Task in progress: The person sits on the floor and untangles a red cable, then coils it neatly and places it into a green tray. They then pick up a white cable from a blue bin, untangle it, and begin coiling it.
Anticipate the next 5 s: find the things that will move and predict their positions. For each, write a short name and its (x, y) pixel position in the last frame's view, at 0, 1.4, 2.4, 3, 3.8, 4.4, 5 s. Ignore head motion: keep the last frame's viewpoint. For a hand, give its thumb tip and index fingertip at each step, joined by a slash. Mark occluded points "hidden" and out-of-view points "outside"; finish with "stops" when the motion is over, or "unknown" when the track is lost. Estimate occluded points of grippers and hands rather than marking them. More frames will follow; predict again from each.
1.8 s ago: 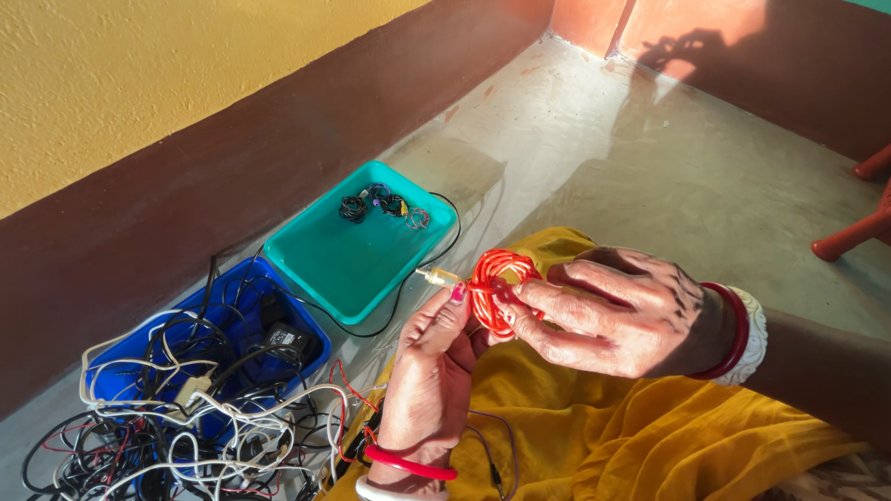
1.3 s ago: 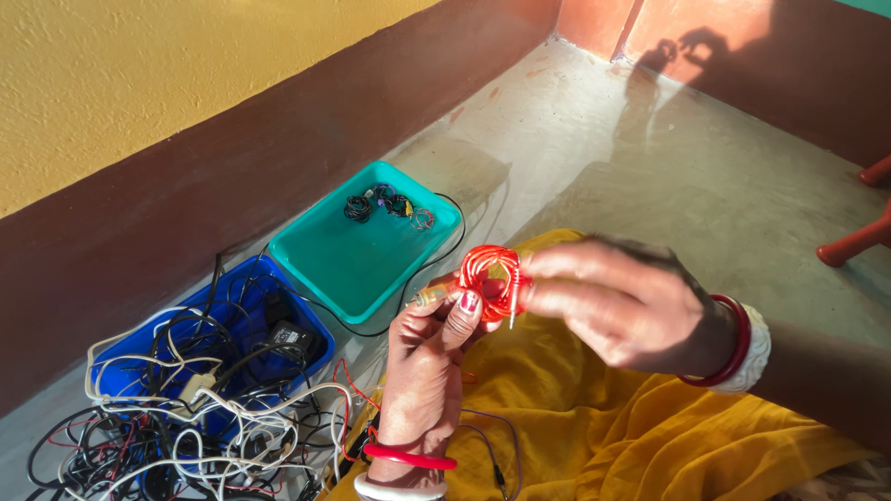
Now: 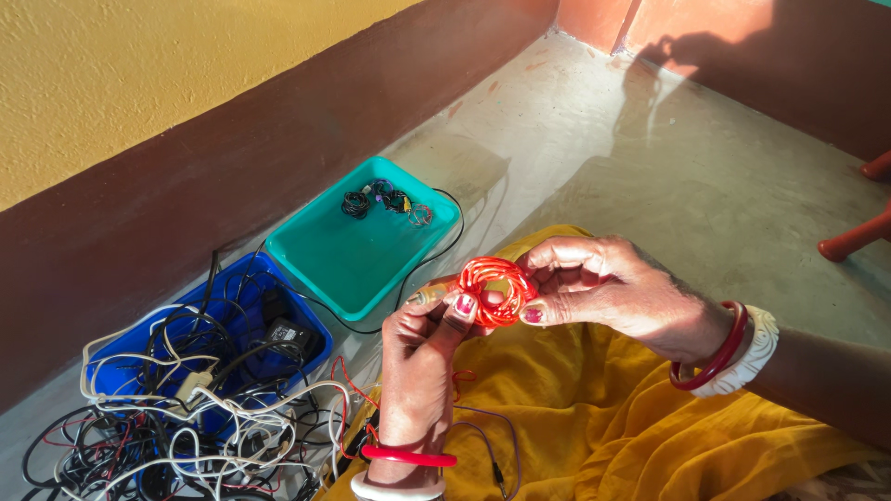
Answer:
red audio cable: (494, 291) (493, 302) (495, 305) (500, 304) (497, 302) (509, 298) (508, 303)
left hand: (468, 302)/(477, 283) (416, 285)/(442, 287) (471, 318)/(457, 301) (475, 322)/(473, 293) (477, 318)/(476, 295) (493, 316)/(474, 306) (490, 325)/(490, 304)

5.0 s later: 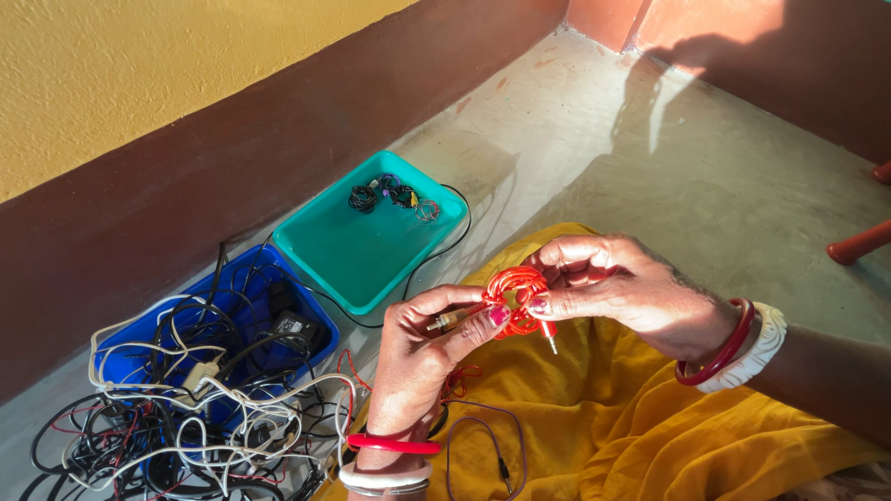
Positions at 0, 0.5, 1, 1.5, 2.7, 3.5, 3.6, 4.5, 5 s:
red audio cable: (517, 299) (524, 299) (496, 291) (497, 299) (507, 308) (503, 308) (500, 307) (484, 307) (491, 306)
left hand: (497, 320)/(498, 299) (503, 327)/(503, 305) (481, 308)/(480, 290) (470, 318)/(471, 300) (484, 337)/(490, 311) (466, 329)/(472, 313) (463, 329)/(472, 314) (453, 330)/(454, 314) (468, 315)/(466, 302)
right hand: (544, 304)/(528, 286) (535, 316)/(517, 302) (536, 314)/(512, 285) (539, 319)/(518, 287) (535, 316)/(512, 286) (524, 314)/(503, 287) (524, 315)/(503, 288) (514, 322)/(499, 285) (516, 313)/(502, 282)

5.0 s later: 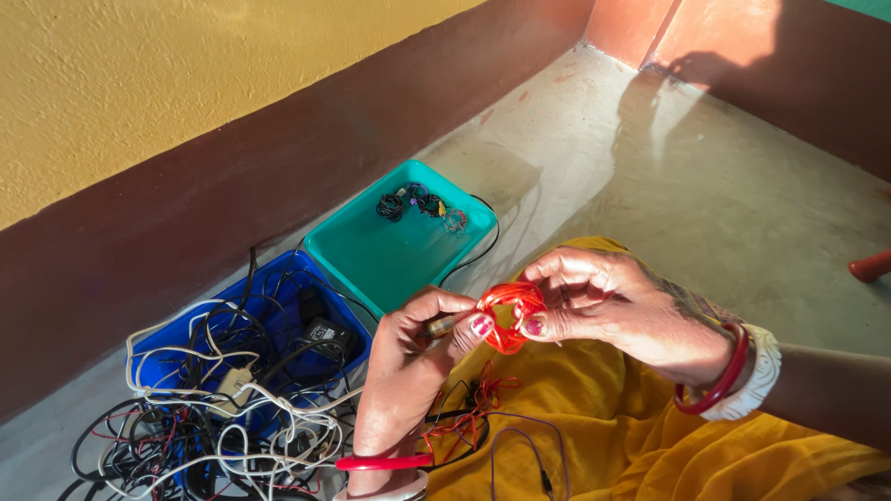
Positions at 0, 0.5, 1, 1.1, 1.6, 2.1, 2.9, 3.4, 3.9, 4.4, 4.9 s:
red audio cable: (510, 315) (510, 320) (505, 333) (506, 338) (496, 341) (482, 343) (284, 309) (226, 300) (220, 302) (247, 299) (304, 276)
left hand: (487, 324)/(485, 310) (487, 337)/(490, 319) (484, 358)/(486, 334) (482, 367)/(483, 341) (463, 352)/(467, 338) (453, 352)/(460, 341) (321, 342)/(337, 316) (304, 347)/(308, 319) (308, 348)/(313, 312) (302, 336)/(311, 305) (318, 309)/(319, 272)
right hand: (536, 322)/(520, 291) (541, 328)/(521, 294) (546, 344)/(523, 305) (547, 351)/(524, 310) (549, 351)/(518, 289) (546, 353)/(525, 313) (388, 344)/(370, 276) (346, 351)/(335, 286) (329, 348)/(334, 286) (357, 349)/(363, 267) (389, 295)/(381, 243)

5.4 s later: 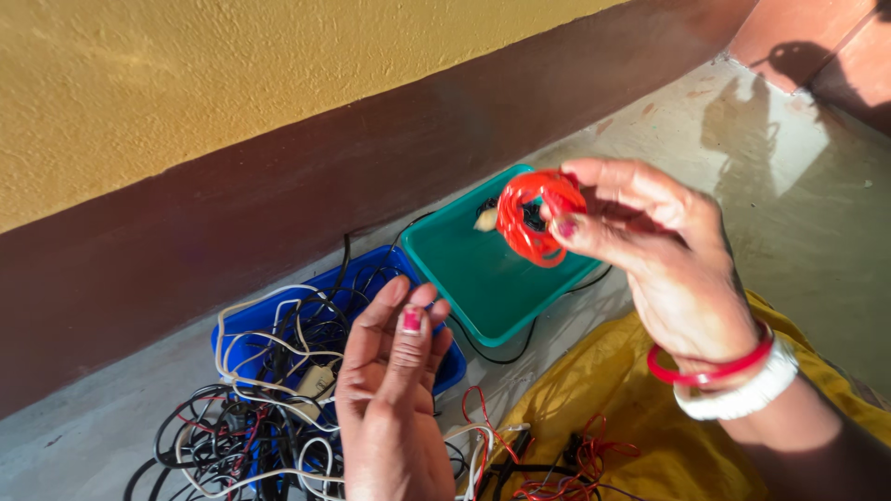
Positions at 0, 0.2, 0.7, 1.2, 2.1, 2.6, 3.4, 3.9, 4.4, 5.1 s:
red audio cable: (539, 216) (531, 187) (455, 245) (485, 233) (467, 227) (476, 219) (471, 236) stops
white earphone cable: (397, 462) (397, 462) (397, 462) (397, 462) (397, 462) (397, 462) (405, 448) (443, 365) (437, 377) (417, 422)
left hand: (413, 318)/(405, 286) (376, 319)/(384, 303) (370, 323)/(378, 317) (372, 325)/(383, 321) (373, 333)/(386, 326) (197, 397)/(217, 387) (246, 368)/(268, 357) (460, 379)/(421, 374) (423, 373)/(423, 371) (389, 463)/(425, 409)
right hand: (568, 229)/(565, 178) (547, 200)/(548, 158) (461, 239)/(467, 223) (488, 231)/(499, 216) (464, 239)/(478, 233) (477, 239)/(478, 230) (430, 441)/(441, 434) (465, 354)/(473, 344) (465, 373)/(465, 359) (439, 431)/(414, 403)

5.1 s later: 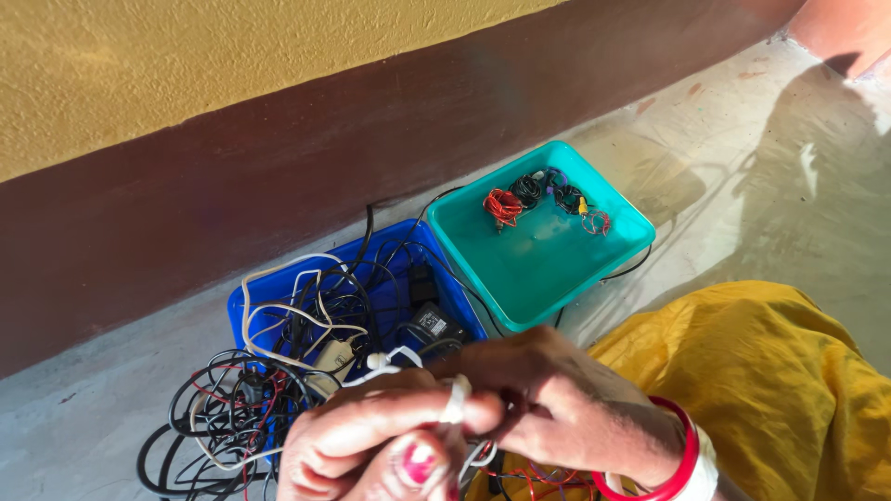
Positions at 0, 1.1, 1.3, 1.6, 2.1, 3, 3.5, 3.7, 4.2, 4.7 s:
white earphone cable: (445, 404) (471, 341) (473, 336) (508, 332) (662, 406) outside (781, 298) (642, 309) outside (734, 495)
left hand: (417, 444)/(453, 391) (465, 352)/(472, 327) (465, 347)/(473, 330) (494, 367)/(502, 357) (517, 490)/(517, 469) (710, 490)/(693, 481) (538, 449)/(530, 422) (574, 446)/(575, 410) (706, 450)/(671, 446) (634, 455)/(653, 437)
right hand: (463, 416)/(439, 385) (552, 293)/(532, 270) (554, 285)/(538, 266) (620, 273)/(583, 259) outside/(870, 367) (813, 460)/(748, 414) outside outside (728, 467)/(691, 379) (849, 476)/(825, 439)

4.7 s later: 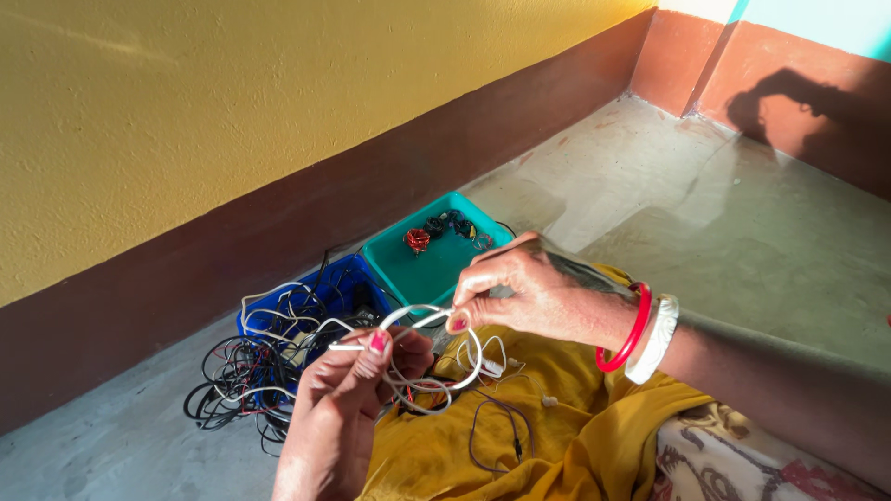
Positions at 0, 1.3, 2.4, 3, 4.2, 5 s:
white earphone cable: (432, 356) (502, 336) (429, 364) (449, 317) (433, 382) (437, 388)
left hand: (376, 342)/(401, 338) (441, 349)/(412, 291) (424, 354)/(429, 359) (372, 407)/(376, 374) (403, 385)/(406, 393) (402, 391)/(403, 387)
right hand: (455, 327)/(464, 318) (471, 294)/(475, 299) (464, 352)/(462, 334) (487, 257)/(481, 273) (478, 367)/(439, 347) (464, 362)/(456, 348)

